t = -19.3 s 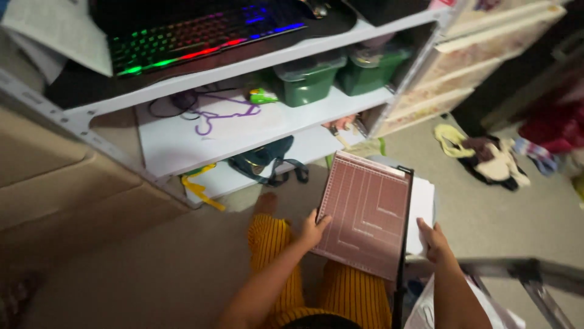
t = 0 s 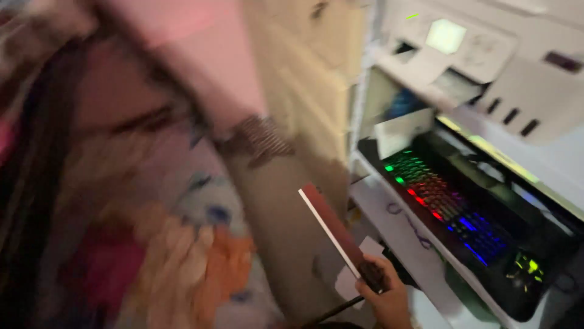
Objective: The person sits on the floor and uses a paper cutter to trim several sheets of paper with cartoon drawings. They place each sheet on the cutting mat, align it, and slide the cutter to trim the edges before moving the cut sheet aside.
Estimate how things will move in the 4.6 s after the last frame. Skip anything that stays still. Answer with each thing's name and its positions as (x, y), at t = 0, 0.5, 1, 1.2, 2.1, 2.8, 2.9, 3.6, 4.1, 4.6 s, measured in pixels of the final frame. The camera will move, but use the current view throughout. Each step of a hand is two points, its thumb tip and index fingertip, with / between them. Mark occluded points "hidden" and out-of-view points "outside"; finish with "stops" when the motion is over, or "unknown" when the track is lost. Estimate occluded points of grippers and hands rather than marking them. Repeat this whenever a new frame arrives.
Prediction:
maroon paper cutter with black blade arm: (336, 233) (374, 191) (363, 223) (342, 263) (290, 301) (349, 273) (355, 266) (315, 253) (321, 252) (343, 262)
right hand: (358, 281)/(366, 258) (359, 230)/(379, 220) (327, 246)/(344, 252) (294, 288)/(307, 298) outside outside outside (279, 296)/(282, 299) (310, 279)/(306, 277) outside

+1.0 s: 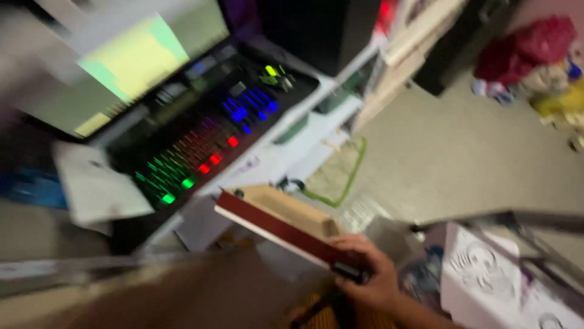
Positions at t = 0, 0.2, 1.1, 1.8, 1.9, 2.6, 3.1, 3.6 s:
maroon paper cutter with black blade arm: (285, 228) (338, 247) (392, 304) (327, 235) (311, 229) (305, 283) (297, 275) (288, 244)
right hand: (337, 275)/(338, 248) (397, 308)/(405, 285) outside/(452, 302) (404, 219)/(416, 193) (409, 263)/(408, 236) (387, 321)/(387, 315) (348, 283)/(346, 289) (360, 213)/(361, 212)

